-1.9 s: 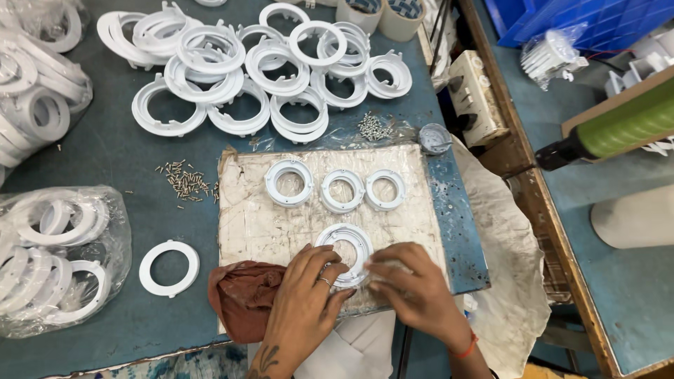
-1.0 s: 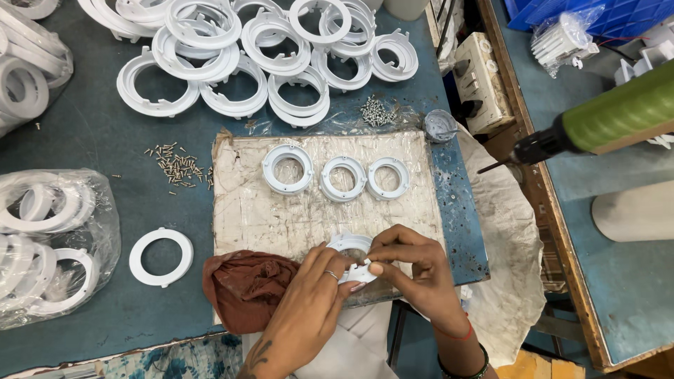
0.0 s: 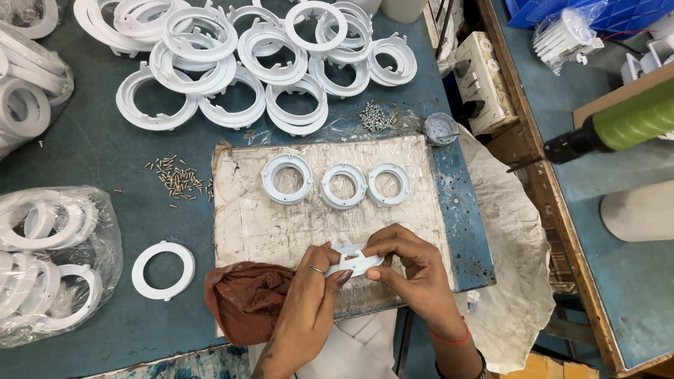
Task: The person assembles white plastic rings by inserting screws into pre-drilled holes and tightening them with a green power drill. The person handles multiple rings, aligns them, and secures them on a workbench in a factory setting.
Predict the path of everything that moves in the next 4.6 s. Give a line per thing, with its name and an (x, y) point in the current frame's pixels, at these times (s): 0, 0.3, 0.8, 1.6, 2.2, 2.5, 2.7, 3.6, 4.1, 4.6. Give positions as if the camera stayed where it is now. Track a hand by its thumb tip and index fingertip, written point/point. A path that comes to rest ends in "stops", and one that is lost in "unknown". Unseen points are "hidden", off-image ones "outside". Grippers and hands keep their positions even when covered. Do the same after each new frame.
green power drill: (634, 120) (634, 120) (634, 120) (634, 120) (634, 120) (634, 120) (634, 120) outside outside outside
left hand: (338, 271)/(337, 265) (339, 271)/(336, 265) (341, 273)/(338, 265) (320, 264)/(324, 260) (330, 269)/(331, 264) (334, 265)/(335, 267) (335, 264)/(336, 267) (333, 264)/(332, 261) (333, 263)/(330, 258) (338, 258)/(336, 257)
right hand: (366, 273)/(364, 254) (366, 272)/(364, 255) (366, 273)/(364, 258) (398, 237)/(392, 229) (396, 240)/(393, 230) (428, 232)/(429, 226) (473, 220)/(475, 210) (448, 212)/(449, 196) (474, 213)/(474, 197) (481, 201)/(484, 184)

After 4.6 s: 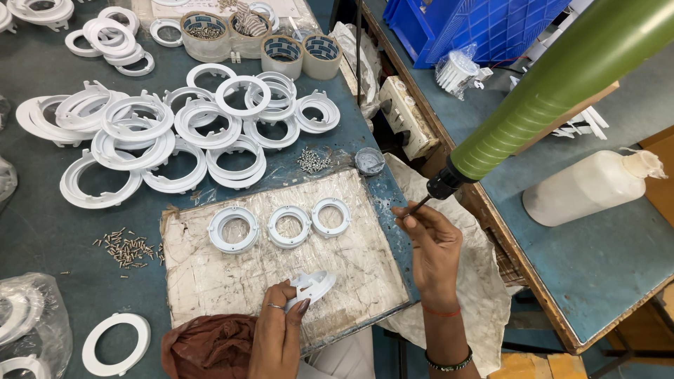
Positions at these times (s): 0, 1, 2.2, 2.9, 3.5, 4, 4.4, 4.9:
white plastic ring assembly: (310, 287) (319, 292) stops
green power drill: (558, 84) (538, 76) (607, 93) (490, 249) (478, 261) (480, 269) (470, 266) (464, 260)
right hand: (410, 221)/(410, 206) (563, 118)/(485, 113) (668, 128)/(534, 113) (608, 264)/(473, 242) (601, 287)/(467, 259) (596, 303)/(459, 267) (589, 299)/(446, 267) (569, 284)/(432, 266)

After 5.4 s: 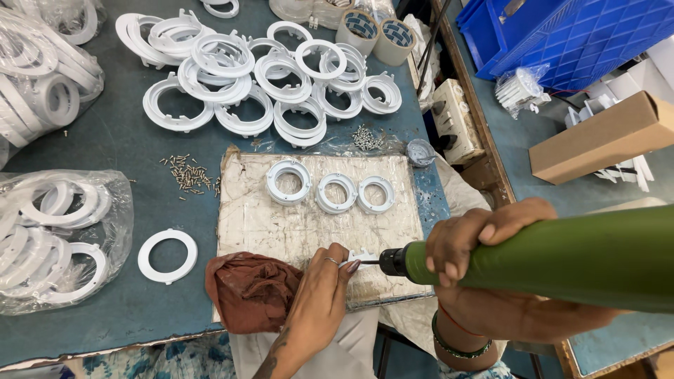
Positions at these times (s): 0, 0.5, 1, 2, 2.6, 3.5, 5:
white plastic ring assembly: (357, 259) (357, 260) (354, 270) (317, 288) (322, 281) (335, 261) (345, 266)
green power drill: (553, 259) (553, 252) (577, 224) (566, 194) stops
left hand: (345, 268)/(343, 267) (343, 269)/(343, 265) (338, 270)/(339, 277) (288, 271)/(289, 284) (287, 259)/(302, 242) (320, 264)/(332, 244) (343, 297)/(342, 290)
right hand: (643, 310)/(493, 255) (643, 288)/(490, 240) (669, 260)/(544, 221) (476, 288)/(510, 240) (348, 297)/(336, 285) (349, 296)/(349, 274) (356, 296)/(360, 289)

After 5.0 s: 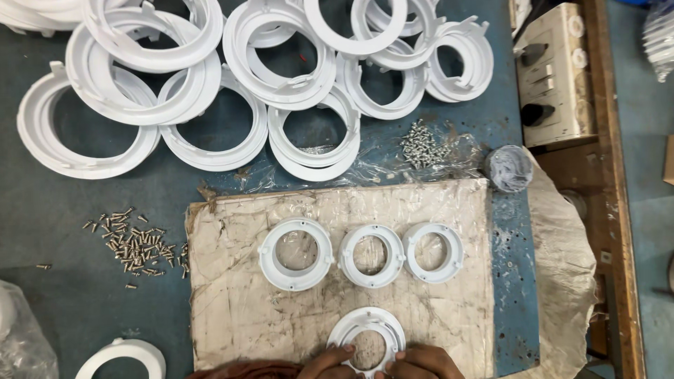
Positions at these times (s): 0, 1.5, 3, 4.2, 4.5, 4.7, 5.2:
white plastic ring assembly: (366, 345) outside (355, 356) stops
left hand: (360, 375)/(360, 368) outside unknown
right hand: (377, 374)/(384, 374) outside outside/(655, 373) outside (592, 360)/(565, 295) outside/(626, 338) outside

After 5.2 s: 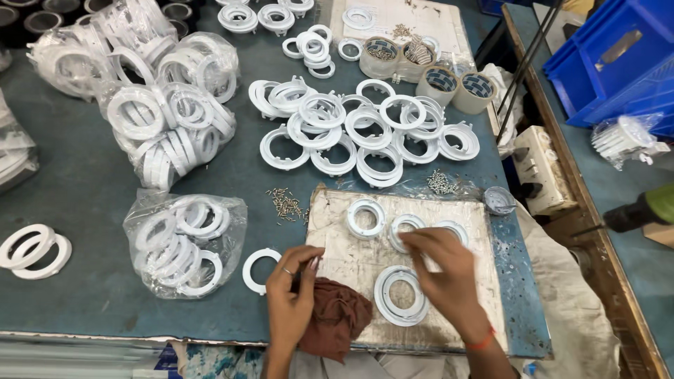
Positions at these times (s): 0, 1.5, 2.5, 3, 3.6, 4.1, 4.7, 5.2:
green power drill: (659, 205) (659, 205) outside outside outside outside outside outside
left hand: (312, 263)/(319, 251) (326, 268)/(330, 261) (327, 270)/(329, 263) (331, 271)/(333, 263) (372, 306)/(376, 295) (383, 323)/(386, 307) (480, 281)/(485, 276) (474, 279)/(484, 290)
right hand: (413, 250)/(409, 236) (457, 281)/(454, 270) (561, 258)/(576, 241) (510, 275)/(517, 261) (503, 244)/(519, 229) (530, 246)/(555, 225) (492, 292)/(512, 271) outside

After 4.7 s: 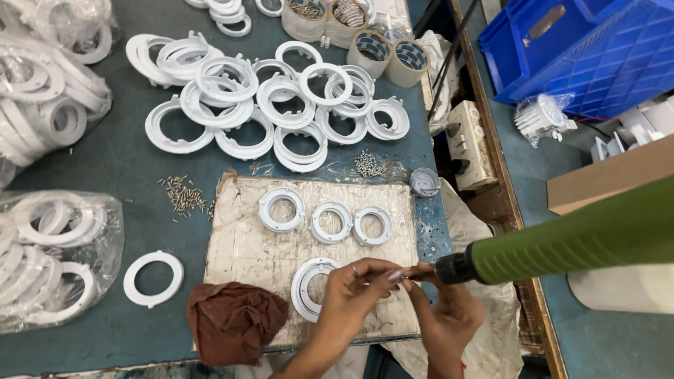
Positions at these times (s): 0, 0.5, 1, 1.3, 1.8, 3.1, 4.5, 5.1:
white plastic ring assembly: (318, 288) (318, 288) (318, 288) (318, 288) (318, 288) (325, 288) (347, 296) (352, 295)
green power drill: (584, 234) (613, 220) (625, 226) (608, 231) (595, 257) (589, 243) (583, 186) (583, 186)
left hand: (394, 278)/(400, 270) (389, 275)/(398, 285) (388, 275)/(394, 291) (388, 275)/(394, 295) (386, 275)/(390, 296) (333, 316)/(331, 299) (351, 317)/(344, 290) (339, 313)/(340, 293)
right hand: (408, 284)/(427, 261) (567, 284)/(576, 202) outside/(658, 184) outside/(630, 188) outside/(576, 248) outside/(642, 206) (361, 304)/(358, 297) (410, 293)/(408, 283)

